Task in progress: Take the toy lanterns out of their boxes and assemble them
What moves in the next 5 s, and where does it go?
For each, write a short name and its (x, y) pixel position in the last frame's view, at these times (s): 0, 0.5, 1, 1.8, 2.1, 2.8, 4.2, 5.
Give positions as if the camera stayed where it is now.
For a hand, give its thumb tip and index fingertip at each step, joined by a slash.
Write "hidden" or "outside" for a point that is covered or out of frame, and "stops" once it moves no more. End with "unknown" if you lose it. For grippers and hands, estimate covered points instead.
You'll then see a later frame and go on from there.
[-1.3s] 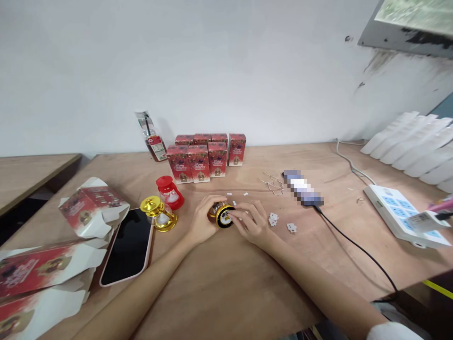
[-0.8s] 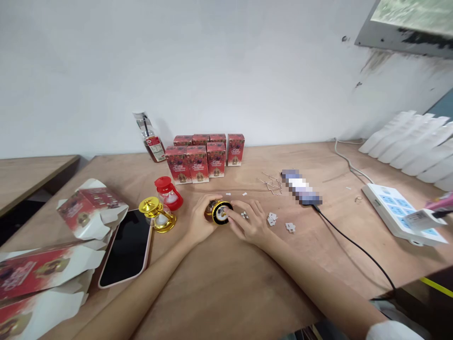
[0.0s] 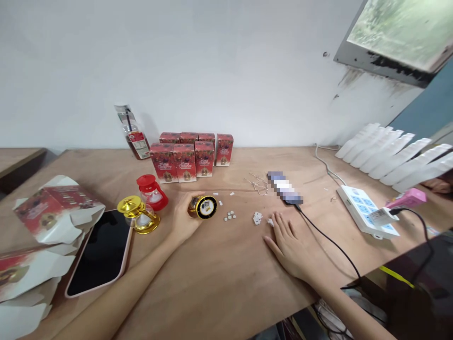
gold toy lantern with round clear body: (203, 207) (202, 207) (202, 207) (207, 211) (206, 211) (207, 211) (210, 216) (206, 211)
small pile of white plastic covers: (257, 218) (227, 195) stops
small pile of white plastic covers: (270, 222) (232, 198) (235, 195) stops
left hand: (209, 210)/(205, 195) (209, 210)/(204, 195) (206, 210)/(203, 196) (201, 215)/(210, 199) (199, 214)/(208, 198) (200, 215)/(209, 199) (208, 218)/(214, 204) (206, 214)/(206, 196)
right hand: (266, 240)/(270, 217) (230, 198)/(230, 192) (234, 197)/(235, 200) (218, 216)/(219, 221) (219, 215)/(217, 217) (215, 219)/(217, 220) (216, 221)/(218, 209) (213, 231)/(216, 224)

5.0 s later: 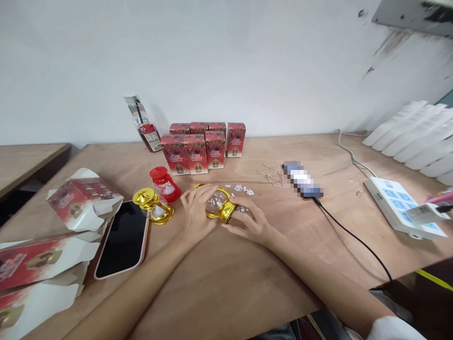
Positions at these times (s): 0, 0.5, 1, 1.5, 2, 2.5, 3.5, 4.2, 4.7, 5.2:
gold toy lantern with round clear body: (218, 204) (215, 200) (209, 198) (206, 191) (217, 199) (220, 201) (220, 202) (221, 203) (220, 203) (218, 198)
left hand: (218, 206)/(218, 189) (220, 201)/(203, 180) (216, 199)/(208, 185) (216, 196)/(207, 185) (220, 204)/(214, 190) (223, 208)/(217, 194) (224, 208)/(218, 194) (224, 209)/(218, 195) (225, 208)/(219, 194) (224, 205)/(217, 187)
right hand: (225, 224)/(228, 217) (225, 225)/(229, 220) (242, 185)/(238, 186) (236, 197)/(232, 198) (249, 195)/(253, 201) (241, 209)/(240, 216) (241, 208)/(237, 214) (239, 203)/(236, 203) (240, 200)/(236, 204) (259, 183)/(260, 175)

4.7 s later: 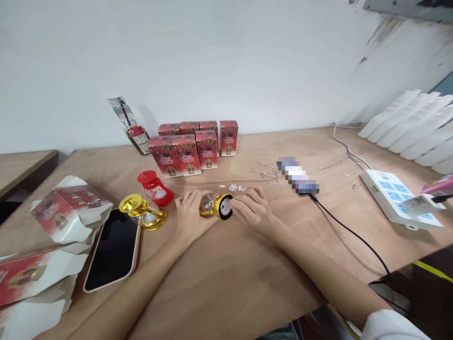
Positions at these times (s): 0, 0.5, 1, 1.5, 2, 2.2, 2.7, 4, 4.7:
bent wire lantern handles: (268, 172) (268, 172) (267, 172) (265, 174) (259, 180) (257, 183) (249, 190) (242, 208) (240, 209)
left hand: (219, 210)/(213, 196) (218, 207)/(210, 189) (218, 207)/(211, 190) (218, 207)/(212, 190) (219, 211)/(213, 193) (220, 213)/(216, 195) (220, 213)/(216, 195) (221, 211)/(216, 195) (226, 220)/(223, 199)
right hand: (233, 202)/(229, 206) (254, 182)/(255, 173) (255, 184)/(252, 175) (262, 186)/(252, 180) (249, 186)/(241, 182) (247, 186)/(239, 183) (256, 179)/(251, 176) (241, 187)/(241, 188) (239, 189)/(239, 187)

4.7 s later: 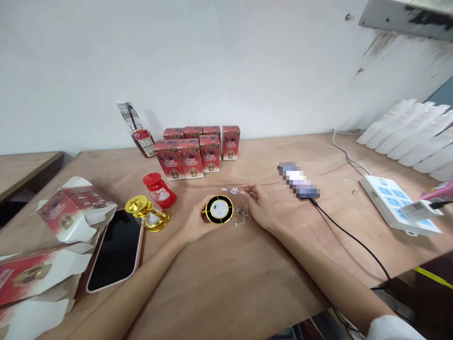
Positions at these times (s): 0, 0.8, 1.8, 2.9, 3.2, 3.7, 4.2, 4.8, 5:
gold toy lantern with round clear body: (217, 210) (216, 210) (206, 203) (208, 204) (208, 204) (210, 205) (214, 210) stops
bent wire lantern handles: (241, 212) (240, 213) (227, 207) (234, 208) (234, 209) (237, 209) (235, 212) stops
left hand: (228, 222)/(225, 201) (227, 226)/(232, 204) (214, 216)/(221, 198) (214, 218)/(222, 200) (215, 219)/(223, 201) (219, 222)/(224, 200) (225, 226)/(229, 205) stops
right hand: (241, 192)/(241, 190) (241, 190)/(246, 186) (228, 208)/(227, 201) (243, 191)/(238, 191) (240, 192)/(237, 192) (240, 191)/(239, 191) (237, 197)/(234, 196) (236, 202)/(230, 203) (241, 197)/(236, 196)

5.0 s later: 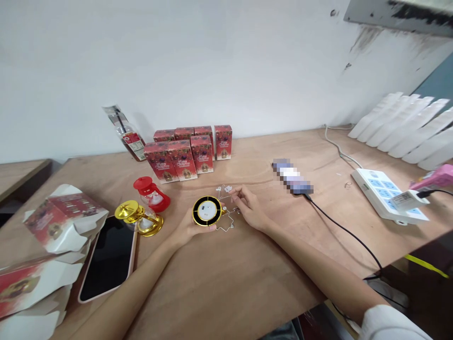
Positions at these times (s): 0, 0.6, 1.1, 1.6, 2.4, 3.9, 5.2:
right hand: (234, 196)/(230, 196) (246, 193)/(240, 191) (226, 212)/(222, 206) (226, 211)/(222, 204) (230, 203)/(227, 198) (226, 212)/(222, 210) (226, 213)/(223, 212)

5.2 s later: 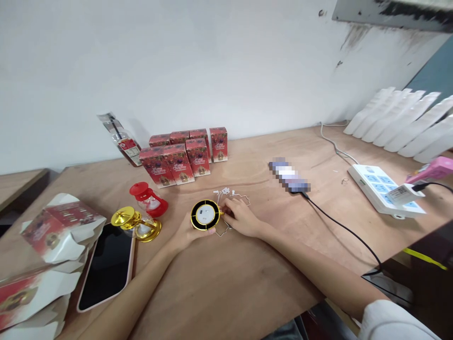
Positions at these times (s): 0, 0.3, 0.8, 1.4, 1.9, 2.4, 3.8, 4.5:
gold toy lantern with round clear body: (205, 215) (199, 210) (194, 204) (197, 206) (193, 204) (204, 222) (196, 203) (197, 204)
left hand: (218, 229)/(220, 210) (211, 223)/(214, 206) (197, 211)/(209, 199) (200, 214)/(210, 204) (188, 209)/(205, 202) (205, 244)/(222, 223) (197, 199)/(196, 196) (192, 196)/(199, 196)
right hand: (224, 215)/(221, 214) (220, 213)/(220, 209) (225, 205)/(221, 203) (226, 202)/(224, 205) (222, 210)/(217, 209) (221, 206)/(214, 205) (214, 218)/(216, 197) (215, 217)/(218, 195)

